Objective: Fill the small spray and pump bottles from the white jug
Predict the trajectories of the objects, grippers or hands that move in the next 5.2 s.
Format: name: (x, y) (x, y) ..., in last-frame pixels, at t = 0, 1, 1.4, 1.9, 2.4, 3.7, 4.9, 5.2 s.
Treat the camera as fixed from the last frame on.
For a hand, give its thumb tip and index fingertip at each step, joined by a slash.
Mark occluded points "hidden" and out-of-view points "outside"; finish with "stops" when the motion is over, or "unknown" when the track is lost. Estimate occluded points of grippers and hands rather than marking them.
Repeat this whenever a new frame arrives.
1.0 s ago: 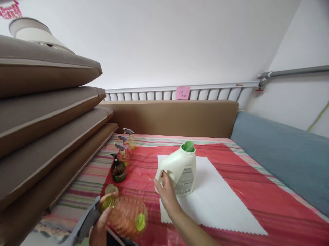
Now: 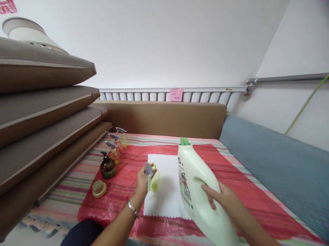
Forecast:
white detergent jug with green spout: (202, 193) (204, 192) (205, 189) (207, 186) stops
clear yellow ribbed spray bottle: (155, 180) (156, 185) stops
grey and green trigger spray head: (149, 172) (152, 177) stops
left hand: (158, 171)/(155, 167) (159, 176)/(157, 172) (160, 177)/(158, 173) (160, 177)/(159, 174) stops
right hand: (201, 184)/(213, 199) (196, 180)/(196, 179) (195, 177)/(196, 174) (196, 175)/(197, 170) (194, 173)/(197, 168) stops

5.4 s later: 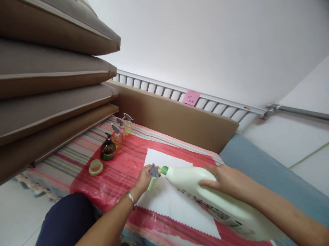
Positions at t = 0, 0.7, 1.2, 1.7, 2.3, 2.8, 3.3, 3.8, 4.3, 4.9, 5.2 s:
white detergent jug with green spout: (212, 197) (213, 201) (204, 183) (232, 204) (195, 174) (155, 162) (177, 167) (177, 163) stops
clear yellow ribbed spray bottle: (154, 181) (153, 178) (153, 178) (154, 179) (134, 178) (119, 182) (142, 184) (156, 191) (152, 195) (153, 190) (153, 190)
grey and green trigger spray head: (154, 172) (149, 168) (148, 168) (149, 169) (119, 171) (99, 181) (128, 178) (150, 183) (156, 181) (190, 171) (165, 178)
left hand: (160, 174)/(159, 170) (157, 171)/(155, 165) (157, 171)/(154, 166) (158, 171)/(155, 166) (133, 171)/(129, 165) (115, 178)/(111, 169) (141, 177)/(137, 170) (158, 184)/(156, 176) (156, 187)/(153, 173) stops
right hand: (202, 180)/(205, 178) (226, 198)/(232, 210) (214, 187)/(215, 194) (236, 210)/(240, 221) (197, 179)/(199, 187) (155, 166)/(159, 171) (175, 170)/(177, 173) (170, 196)/(169, 186) (162, 186)/(158, 175) (195, 177)/(193, 166) (170, 181)/(167, 172)

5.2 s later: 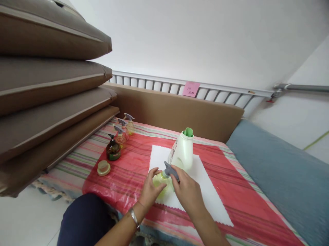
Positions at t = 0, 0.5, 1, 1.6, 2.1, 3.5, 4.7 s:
grey and green trigger spray head: (171, 172) (169, 171) (168, 168) (168, 171) (167, 177) (164, 169) (164, 170)
left hand: (165, 183)/(158, 168) (163, 183)/(157, 168) (163, 182)/(156, 167) (165, 185)/(158, 169) (164, 186)/(158, 169) (163, 184)/(159, 170) (167, 177)/(164, 172)
right hand: (175, 174)/(172, 165) (170, 173)/(168, 167) (171, 170)/(169, 163) (168, 171)/(167, 166) (173, 172)/(161, 170) (164, 168)/(163, 160) (166, 172)/(163, 166)

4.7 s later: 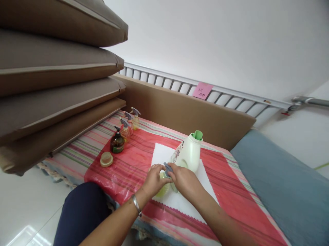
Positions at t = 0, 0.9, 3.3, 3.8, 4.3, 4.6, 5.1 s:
clear yellow ribbed spray bottle: (162, 187) (162, 187) (204, 159) hidden hidden hidden hidden
grey and green trigger spray head: (168, 169) (169, 170) (210, 148) stops
dark green round bottle: (117, 143) (117, 143) (117, 143) (117, 143) (127, 144) (148, 164) (153, 174)
black pump head with white tube: (118, 131) (118, 131) (118, 131) (118, 131) (132, 130) (160, 154) (157, 163)
left hand: (171, 178)/(168, 171) (173, 180)/(171, 174) (159, 185)/(162, 178) (156, 172)/(159, 166) unknown

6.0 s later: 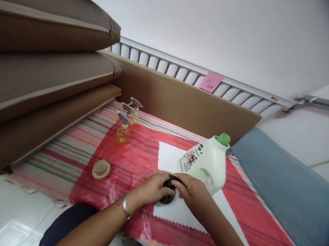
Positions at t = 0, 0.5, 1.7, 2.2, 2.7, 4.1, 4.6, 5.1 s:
dark green round bottle: (167, 192) (169, 193) (165, 187) (165, 188) (165, 186) (168, 183) stops
black pump head with white tube: (174, 180) (176, 180) (171, 178) (169, 177) (168, 174) (142, 157) (145, 161) (153, 170)
left hand: (178, 194)/(179, 183) (178, 197)/(176, 182) (171, 185)/(172, 176) (173, 184)/(170, 176) (174, 187)/(171, 174) (145, 150)/(147, 154) (150, 155)/(153, 157) (159, 163)/(168, 168)
right hand: (175, 180)/(169, 177) (178, 181)/(171, 180) (157, 192)/(163, 173) (157, 192)/(163, 176) (157, 191)/(163, 172) (171, 186)/(182, 172) unknown

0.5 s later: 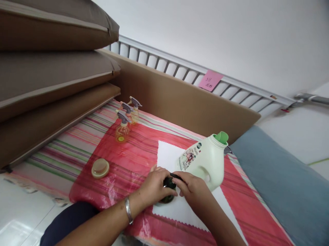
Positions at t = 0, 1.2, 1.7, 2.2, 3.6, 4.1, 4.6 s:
dark green round bottle: (167, 191) (163, 186) (164, 186) (163, 184) (167, 181) stops
black pump head with white tube: (174, 178) (169, 176) (167, 175) (166, 172) (140, 156) (144, 160) (152, 168)
left hand: (176, 194)/(174, 180) (169, 182)/(170, 174) (171, 182)/(168, 175) (172, 185)/(169, 172) (144, 149)/(146, 153) (148, 154)/(152, 156) (158, 162)/(166, 166)
right hand: (176, 179)/(169, 178) (156, 190)/(161, 172) (156, 190)/(161, 174) (156, 189)/(162, 170) (170, 184)/(180, 170) unknown

